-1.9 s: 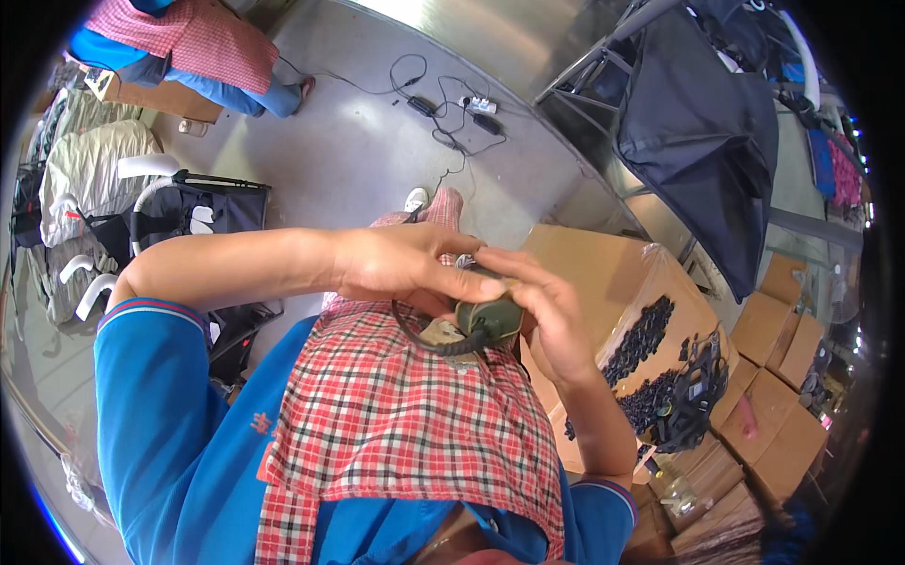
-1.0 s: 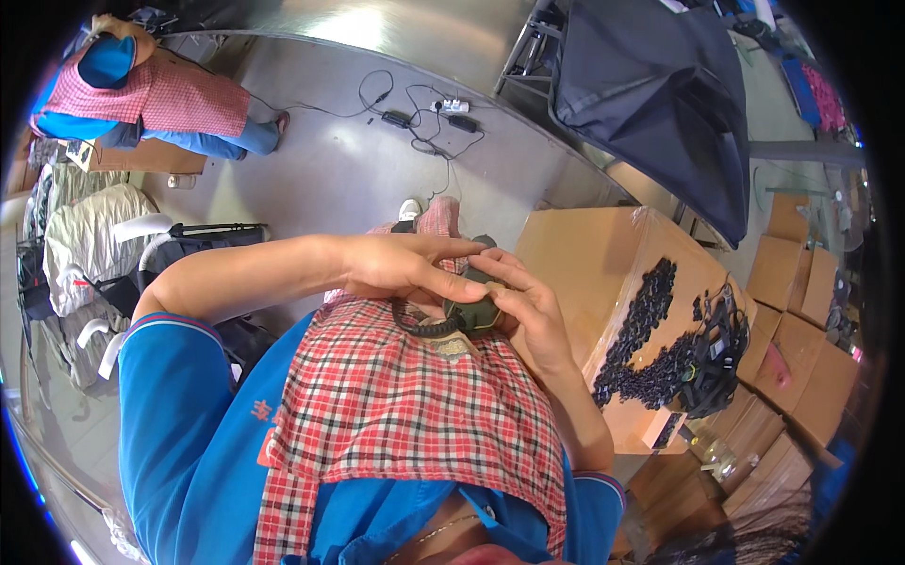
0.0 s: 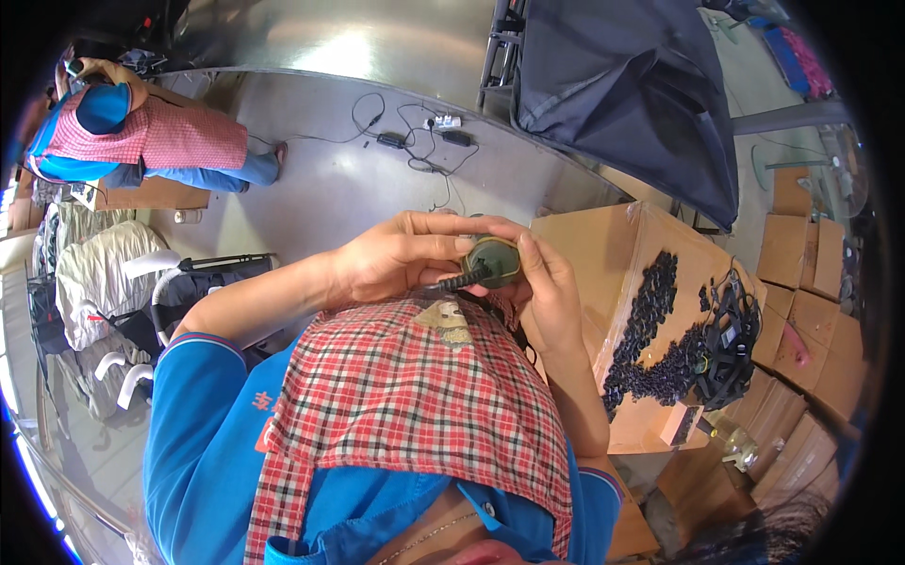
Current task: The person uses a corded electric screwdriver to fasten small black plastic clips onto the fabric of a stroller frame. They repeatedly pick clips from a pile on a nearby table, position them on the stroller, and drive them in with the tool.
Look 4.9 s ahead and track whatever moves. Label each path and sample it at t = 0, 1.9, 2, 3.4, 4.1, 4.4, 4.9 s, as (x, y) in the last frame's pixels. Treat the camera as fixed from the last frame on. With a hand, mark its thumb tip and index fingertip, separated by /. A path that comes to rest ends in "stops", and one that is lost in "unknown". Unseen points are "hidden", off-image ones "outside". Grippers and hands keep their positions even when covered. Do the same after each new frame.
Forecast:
green corded electric screwdriver: (489, 258) (413, 92) (413, 88) (453, 122) (476, 39) (478, 32) (472, 19)
black stroller frame with dark fabric: (622, 78) (622, 78) (622, 78) outside outside stops
left hand: (473, 243)/(505, 230) (380, 92)/(406, 77) (383, 92)/(408, 79) outside (301, 85)/(307, 86) (430, 28)/(435, 24) (454, 13)/(455, 22)
right hand: (529, 237)/(491, 232) (421, 78)/(409, 67) (425, 77)/(412, 67) (478, 118)/(468, 111) (495, 27)/(481, 28) (490, 19)/(475, 23) (484, 13)/(467, 17)

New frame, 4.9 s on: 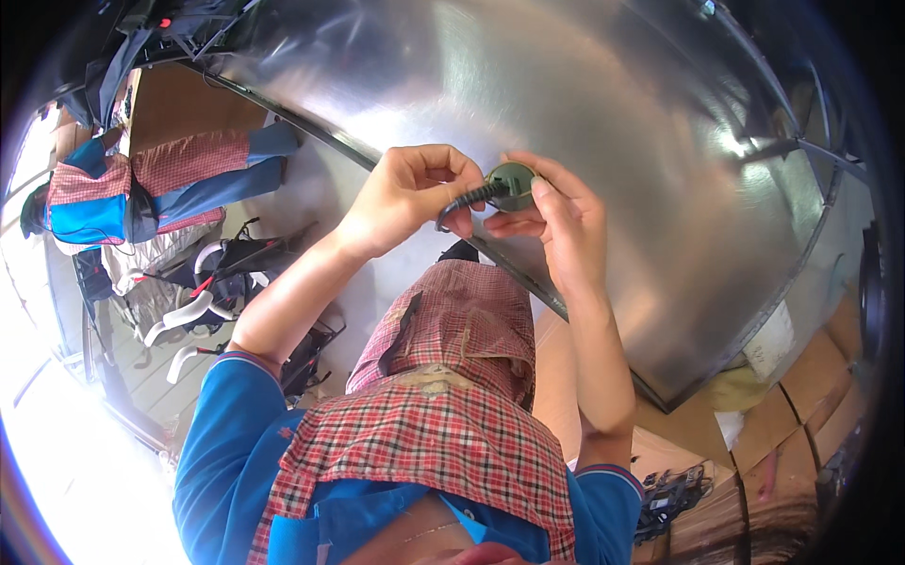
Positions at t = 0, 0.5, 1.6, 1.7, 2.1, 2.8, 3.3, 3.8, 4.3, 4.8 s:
green corded electric screwdriver: (511, 188) (482, 219) (497, 225) (499, 225) (510, 203) (513, 189) (504, 202) (505, 200) (499, 211) (503, 210)
left hand: (474, 181)/(477, 188) (439, 237)/(438, 237) (461, 251)/(482, 220) (457, 253)/(495, 209) (465, 233)/(511, 182) (496, 238)/(494, 173) (450, 218)/(474, 194) (450, 209)/(480, 186) (476, 204)/(491, 191) (489, 196)/(510, 181)
right hand: (536, 180)/(510, 161) (484, 242)/(479, 204) (505, 258)/(499, 211) (506, 261)/(506, 210) (516, 222)/(541, 175) (498, 221)/(545, 183) (490, 252)/(526, 212) (494, 246)/(519, 198) (487, 231)/(506, 216) (520, 220)/(523, 215)

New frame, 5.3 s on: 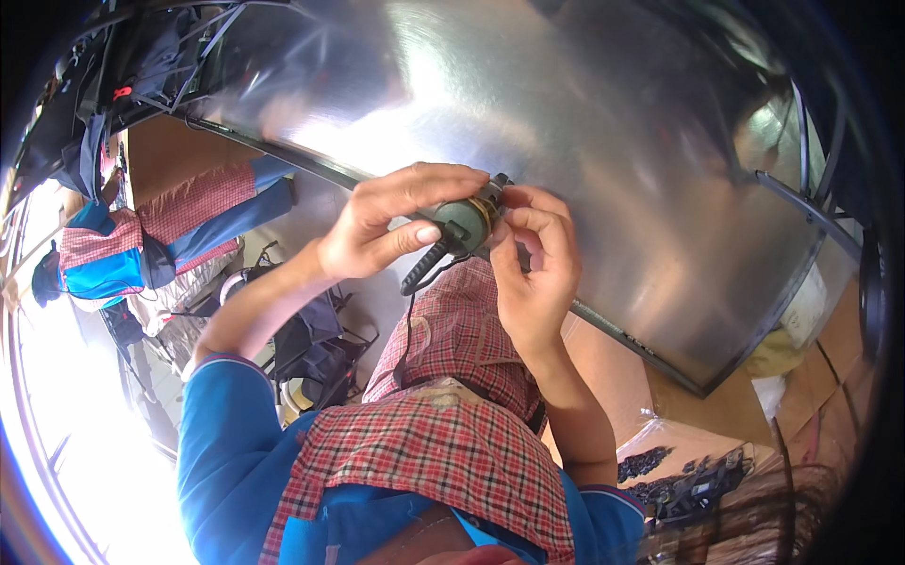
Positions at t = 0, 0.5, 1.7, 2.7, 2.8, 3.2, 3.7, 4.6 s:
green corded electric screwdriver: (471, 216) (508, 223) (542, 197) (508, 205) (492, 210) (463, 228) (451, 224) (439, 237)
left hand: (439, 232)/(477, 191) (463, 224)/(509, 176) (523, 229)/(542, 168) (502, 251)/(503, 195) (471, 265)/(482, 207) (446, 278)/(453, 235) (412, 243)/(448, 221) (424, 211)/(413, 250)
right hand: (497, 224)/(510, 216) (528, 231)/(541, 216) (589, 219)/(571, 172) (529, 271)/(553, 173) (501, 297)/(529, 183) (463, 297)/(492, 200) (456, 282)/(456, 222) (424, 318)/(417, 294)

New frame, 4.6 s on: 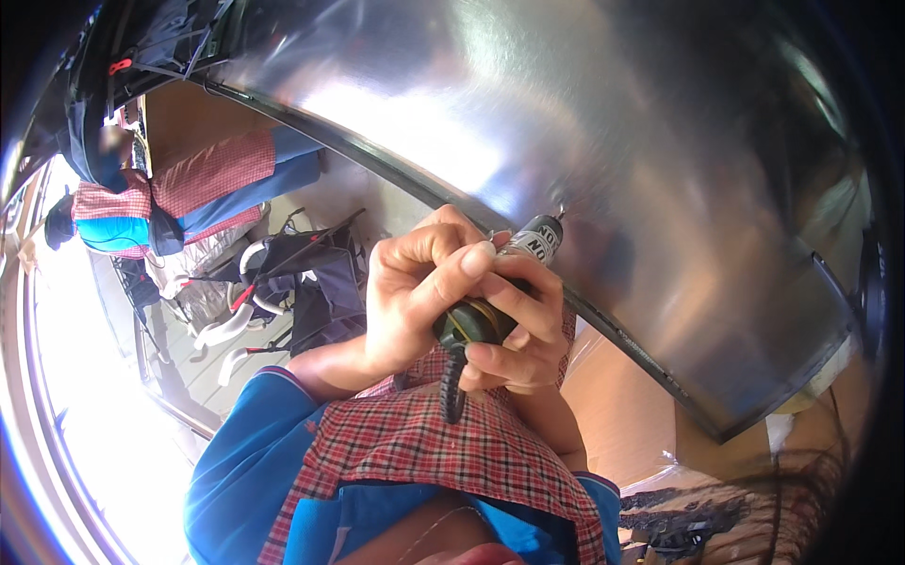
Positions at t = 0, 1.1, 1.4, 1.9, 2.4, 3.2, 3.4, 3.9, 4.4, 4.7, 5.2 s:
green corded electric screwdriver: (498, 285) (492, 251) (504, 244) (536, 287) (588, 371) (571, 427) (570, 423) (572, 420) (579, 423) stops
left hand: (482, 249)/(460, 295) (514, 150)/(470, 180) (522, 145)/(473, 167) (620, 157)/(605, 178) (565, 374)/(585, 331) (543, 440)/(537, 421) (543, 442)/(533, 428) (552, 433)/(548, 424) (560, 445)/(556, 434) (563, 455)/(552, 447) (564, 450)/(555, 443)
right hand: (465, 383)/(461, 358) (437, 291)/(433, 276) (442, 276)/(455, 256) (500, 303)/(507, 289) (568, 390)/(596, 389) (571, 453)/(577, 443) (571, 452)/(574, 442) (579, 449)/(583, 449) (606, 451)/(610, 445) (594, 459)/(599, 455) (606, 451)/(607, 461)

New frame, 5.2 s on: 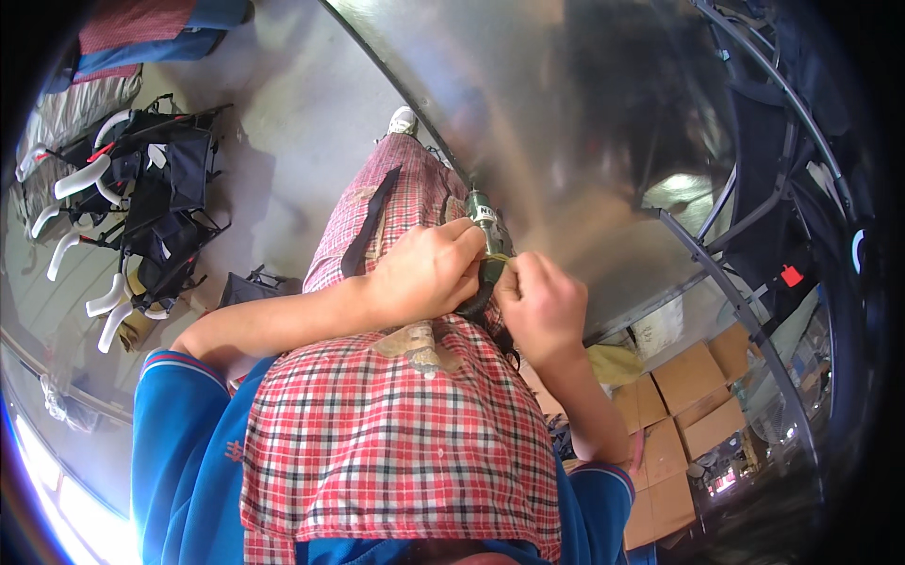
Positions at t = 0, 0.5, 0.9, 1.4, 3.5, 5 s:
green corded electric screwdriver: (488, 243) (490, 243) (486, 245) (486, 247) (477, 185) (448, 217)
left hand: (471, 271)/(467, 258) (467, 256)/(467, 246) (465, 256)/(491, 237) (458, 255)/(516, 245) (463, 222)/(506, 168) (449, 255)/(487, 198)
right hand: (511, 273)/(516, 279) (516, 261)/(520, 259) (508, 252)/(512, 250) (505, 260)/(505, 254) (489, 203)/(492, 185) (481, 204)/(475, 205)

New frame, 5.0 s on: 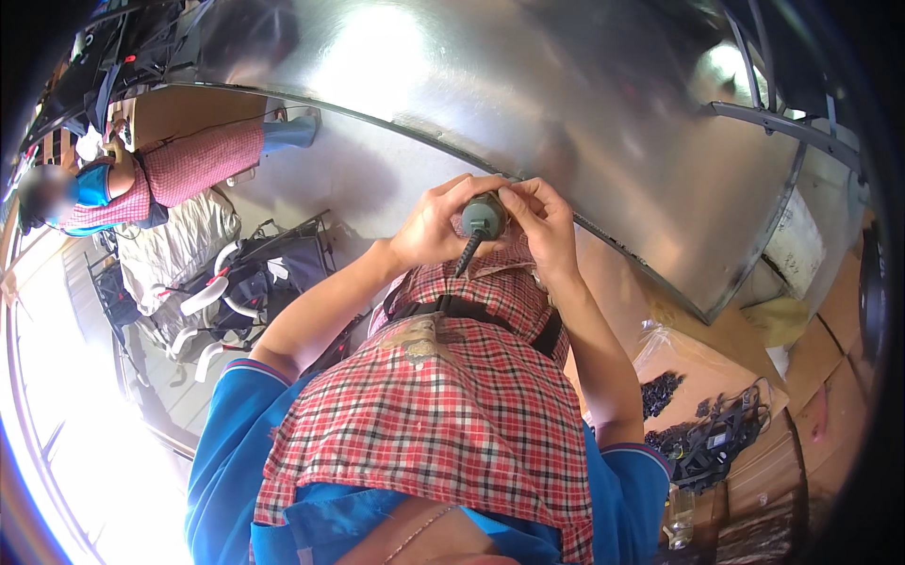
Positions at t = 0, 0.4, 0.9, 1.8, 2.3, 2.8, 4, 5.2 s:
green corded electric screwdriver: (482, 218) (480, 179) (393, 235) (352, 358) (348, 445) (426, 158) (353, 17) (331, 238)
black stroller frame with dark fabric: (792, 56) (792, 56) (792, 56) (792, 56) (792, 56) (792, 56) outside (625, 72)
left hand: (501, 251)/(504, 182) (498, 215)/(496, 154) (431, 303)/(347, 177) (276, 363)/(221, 271) (270, 427)/(334, 344) (360, 127)/(471, 158) outside (368, 183)/(393, 193)
right hand: (505, 191)/(506, 196) (512, 176)/(501, 168) (616, 148)/(512, 105) (437, 494)/(411, 381) (398, 500)/(388, 445) unknown

